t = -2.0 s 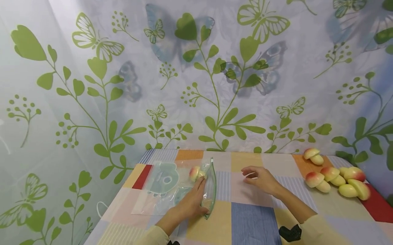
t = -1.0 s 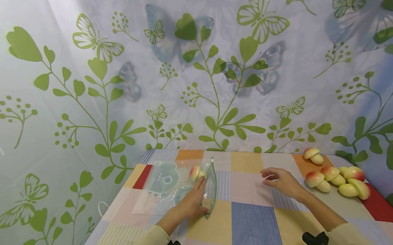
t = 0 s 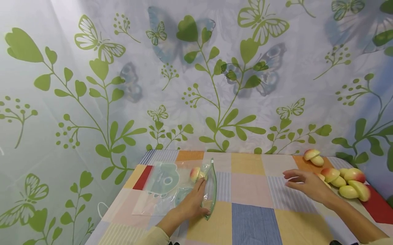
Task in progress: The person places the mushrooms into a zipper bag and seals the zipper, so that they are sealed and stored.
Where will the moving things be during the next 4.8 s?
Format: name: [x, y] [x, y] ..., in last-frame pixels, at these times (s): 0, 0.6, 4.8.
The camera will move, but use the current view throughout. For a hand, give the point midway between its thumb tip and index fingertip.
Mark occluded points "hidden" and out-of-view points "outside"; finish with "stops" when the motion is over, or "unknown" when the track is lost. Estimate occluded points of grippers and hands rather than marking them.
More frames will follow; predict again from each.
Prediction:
yellow toy mushroom with red-tipped cap: [356, 191] [356, 191] [349, 176]
right hand: [288, 180] [311, 179] [355, 171]

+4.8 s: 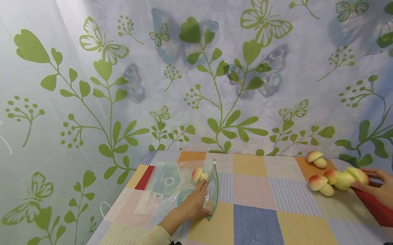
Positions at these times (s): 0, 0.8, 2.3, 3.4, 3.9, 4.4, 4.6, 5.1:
yellow toy mushroom with red-tipped cap: [352, 178] [334, 174] [290, 177] [263, 179] [251, 181] [239, 181] [234, 180] [226, 182]
right hand: [359, 173] [342, 172] [294, 175] [267, 178] [255, 180] [243, 180] [237, 179] [230, 181]

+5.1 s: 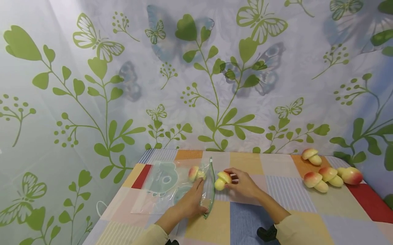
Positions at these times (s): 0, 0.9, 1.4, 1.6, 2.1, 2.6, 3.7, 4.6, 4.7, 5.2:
yellow toy mushroom with red-tipped cap: [222, 180] [210, 179] [208, 177] [206, 177] [202, 177] [195, 177] stops
yellow toy mushroom with red-tipped cap: [196, 174] [196, 174] [192, 173] [192, 173] [189, 175] [185, 175] stops
right hand: [227, 179] [214, 178] [211, 177] [211, 177] [210, 178] [208, 179] [224, 177] [238, 174] [240, 174] [249, 174]

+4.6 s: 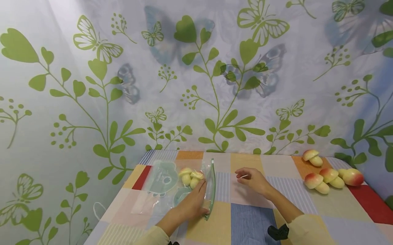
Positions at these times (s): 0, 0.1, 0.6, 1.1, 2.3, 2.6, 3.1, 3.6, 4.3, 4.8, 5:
right hand: [240, 177] [242, 177] [251, 177] [264, 178] [299, 177] [310, 176] [326, 177] [334, 182] [331, 186] stops

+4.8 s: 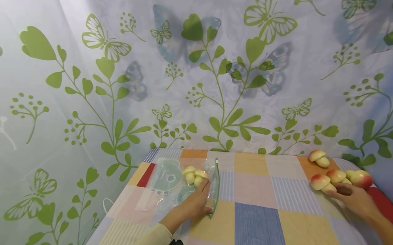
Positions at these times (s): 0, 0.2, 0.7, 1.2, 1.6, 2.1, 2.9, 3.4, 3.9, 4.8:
yellow toy mushroom with red-tipped cap: [322, 184] [323, 184] [323, 184] [315, 182] [307, 181] [300, 181] [283, 184] [275, 185] [268, 184] [250, 182]
right hand: [336, 188] [337, 189] [338, 188] [328, 186] [320, 186] [313, 187] [293, 187] [286, 188] [277, 187] [260, 184]

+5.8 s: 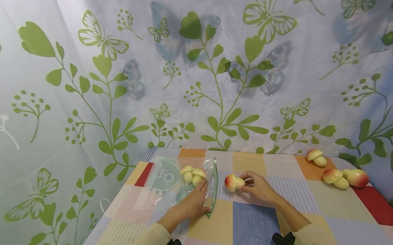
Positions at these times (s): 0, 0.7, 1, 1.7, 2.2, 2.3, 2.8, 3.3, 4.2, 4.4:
yellow toy mushroom with red-tipped cap: [198, 177] [198, 177] [198, 177] [198, 177] [191, 178] [190, 178] [190, 178] [188, 177] [182, 177] [182, 177]
yellow toy mushroom with red-tipped cap: [233, 182] [221, 184] [219, 182] [215, 179] [207, 178] [207, 178] [206, 177] [204, 176] [198, 177] [198, 177]
yellow toy mushroom with red-tipped cap: [187, 174] [187, 174] [187, 174] [187, 174] [180, 175] [179, 175] [178, 175] [176, 175] [170, 177] [170, 177]
right hand: [242, 185] [230, 186] [227, 185] [221, 182] [215, 180] stops

